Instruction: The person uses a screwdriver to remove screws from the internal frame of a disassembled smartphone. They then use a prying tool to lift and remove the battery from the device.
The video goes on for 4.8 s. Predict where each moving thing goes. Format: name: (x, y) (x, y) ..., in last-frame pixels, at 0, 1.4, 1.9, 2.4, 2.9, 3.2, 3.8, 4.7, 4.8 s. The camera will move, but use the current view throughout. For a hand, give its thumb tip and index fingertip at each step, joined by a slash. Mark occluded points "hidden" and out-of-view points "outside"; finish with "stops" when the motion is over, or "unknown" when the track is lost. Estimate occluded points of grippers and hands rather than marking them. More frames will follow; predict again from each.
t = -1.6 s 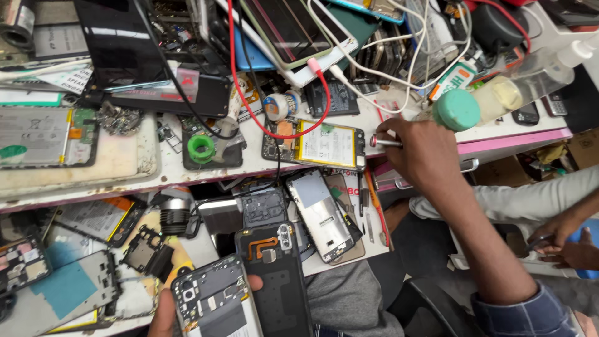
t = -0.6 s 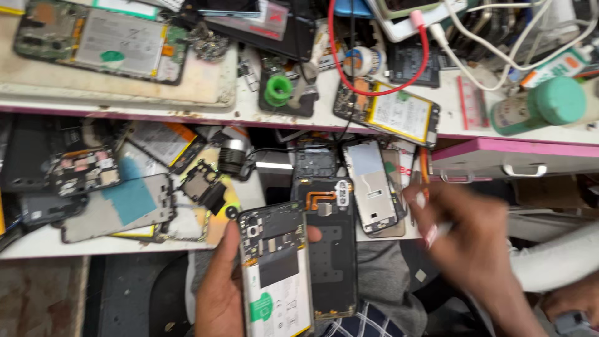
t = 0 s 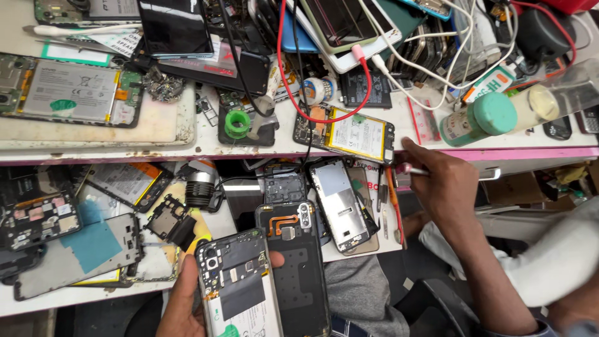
opened smartphone with exposed white battery: (241, 300) (235, 298) (238, 306) (261, 315) (268, 324) (269, 325) (269, 321) (264, 326) (269, 327)
silver precision screwdriver with pink cap: (417, 171) (423, 174) (417, 145) (420, 272) (396, 303) (384, 306) (380, 300) (368, 318) (369, 318)
black phone back cover with orange flex cable: (295, 268) (371, 155) (363, 112) stops
left hand: (185, 260)/(249, 243) (173, 259)/(262, 249) (178, 259)/(278, 259) (203, 266)/(285, 258) (208, 275)/(289, 262) (218, 274)/(295, 267) (219, 277)/(301, 272) (204, 300)/(290, 270) (213, 298)/(294, 274)
right hand: (410, 167)/(406, 139) (393, 177)/(392, 191) (401, 152)/(407, 160) (414, 253)/(414, 233) (437, 302)/(381, 288) (401, 306)/(382, 294) (372, 289)/(380, 292) (384, 302)/(347, 314) (380, 299)/(342, 308)

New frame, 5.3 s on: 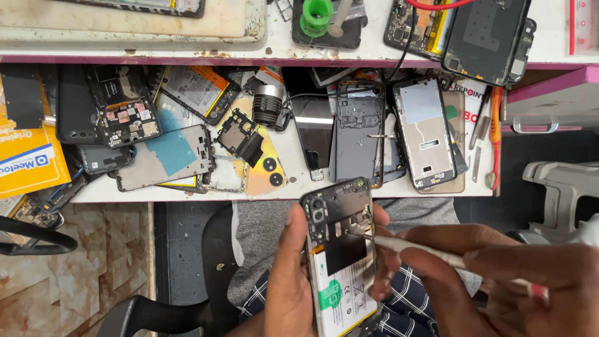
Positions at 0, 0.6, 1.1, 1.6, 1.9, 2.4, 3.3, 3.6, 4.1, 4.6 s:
opened smartphone with exposed white battery: (343, 260) (400, 208) (450, 168) (442, 165) (451, 162) (451, 158) (453, 154) (452, 147) (477, 136) (494, 130)
silver precision screwdriver with pink cap: (449, 259) (527, 166) (590, 128) (590, 116) outside outside outside outside outside outside
left hand: (289, 208)/(380, 220) (347, 126)/(445, 158) (394, 84)/(513, 116) (393, 90)/(489, 118) (404, 87)/(506, 114) (401, 79)/(507, 107) (401, 68)/(508, 101) (399, 63)/(504, 92) (421, 46)/(523, 69) (431, 41)/(538, 36)
right hand: (419, 244)/(459, 242) (489, 173)/(570, 158) (554, 125)/outside (556, 130)/outside (571, 118)/outside (566, 114)/outside (575, 103)/outside (590, 106)/outside (595, 52)/outside outside

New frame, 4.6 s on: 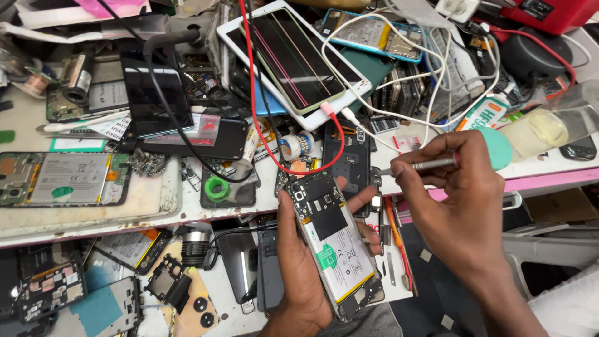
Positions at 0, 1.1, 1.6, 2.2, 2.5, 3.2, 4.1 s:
opened smartphone with exposed white battery: (335, 243) (348, 234) (350, 236) (351, 241) stops
silver precision screwdriver with pink cap: (417, 167) (416, 189) (398, 205) (396, 224) (392, 216) (393, 215) (387, 203)
left hand: (276, 197)/(344, 179) (294, 184)/(372, 172) (303, 188)/(376, 176) (307, 194)/(369, 176) (305, 199)/(371, 186) (305, 195)/(375, 182) (302, 191)/(370, 183)
right hand: (401, 167)/(430, 151) (398, 190)/(432, 171) (379, 205)/(413, 183) (367, 222)/(409, 221) (372, 230)/(403, 206) (386, 225)/(411, 204) (381, 221)/(392, 179)

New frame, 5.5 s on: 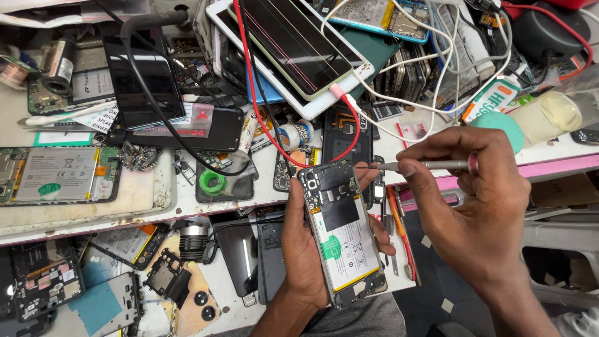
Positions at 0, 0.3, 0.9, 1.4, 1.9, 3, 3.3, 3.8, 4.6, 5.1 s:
opened smartphone with exposed white battery: (343, 232) (346, 235) (342, 243) (342, 244) (337, 243) (339, 243) (335, 242) stops
silver precision screwdriver with pink cap: (421, 165) (423, 165) (419, 174) (417, 177) (412, 180) (426, 165) (409, 171) (406, 168) (413, 161) (420, 160)
left hand: (287, 183)/(365, 165) (291, 184)/(368, 167) (295, 185)/(373, 176) (297, 187)/(375, 180) (291, 187)/(371, 180) (295, 185)/(376, 179) (291, 184)/(370, 177) (292, 185)/(368, 179) (293, 181)/(370, 177) (289, 180)/(363, 171)
right hand: (411, 164)/(441, 139) (412, 163)/(444, 140) (409, 185)/(426, 172) (411, 187)/(426, 169) (405, 193)/(422, 170) (405, 168)/(442, 150) (399, 184)/(423, 162) (395, 177)/(418, 152) (410, 175)/(421, 138) (410, 162)/(431, 137)

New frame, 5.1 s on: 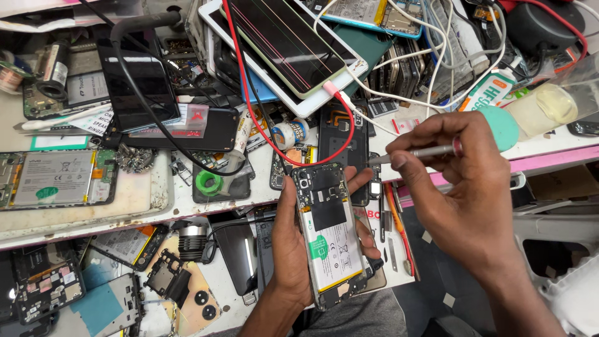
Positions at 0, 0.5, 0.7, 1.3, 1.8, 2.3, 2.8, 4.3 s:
opened smartphone with exposed white battery: (329, 236) (331, 233) (332, 233) (333, 228) (338, 231) (340, 237) (337, 246) (334, 232)
silver precision screwdriver with pink cap: (412, 154) (408, 155) (412, 153) (407, 154) (407, 159) (414, 166) (409, 167) (410, 155)
left hand: (281, 179)/(356, 166) (280, 176)/(358, 167) (280, 178)/(359, 167) (281, 174)/(354, 156) (290, 171)/(361, 160) (298, 178)/(368, 167) (298, 184)/(370, 178) (297, 171)/(367, 170)
right hand: (402, 156)/(422, 130) (396, 157)/(419, 131) (400, 156)/(424, 128) (397, 155)/(419, 130) (396, 162)/(420, 137) (396, 161)/(428, 153) (391, 163)/(424, 157) (395, 161)/(416, 140)

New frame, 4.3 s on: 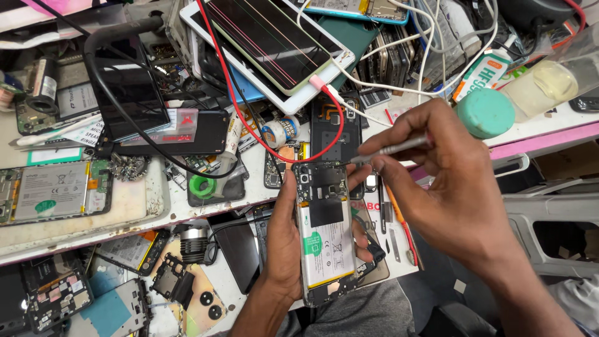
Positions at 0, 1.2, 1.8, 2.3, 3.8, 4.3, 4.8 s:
silver precision screwdriver with pink cap: (390, 150) (408, 143) (410, 145) (393, 155) (398, 164) stops
left hand: (283, 173)/(354, 166) (274, 170)/(345, 163) (276, 167)/(346, 153) (289, 170)/(342, 148) (301, 172)/(356, 156) (294, 175)/(351, 156) (297, 176)/(353, 159)
right hand: (376, 157)/(395, 134) (396, 144)/(419, 116) (396, 147)/(419, 119) (380, 156)/(404, 134) (382, 169)/(408, 150) (378, 165)/(415, 149) (378, 159)/(421, 147)

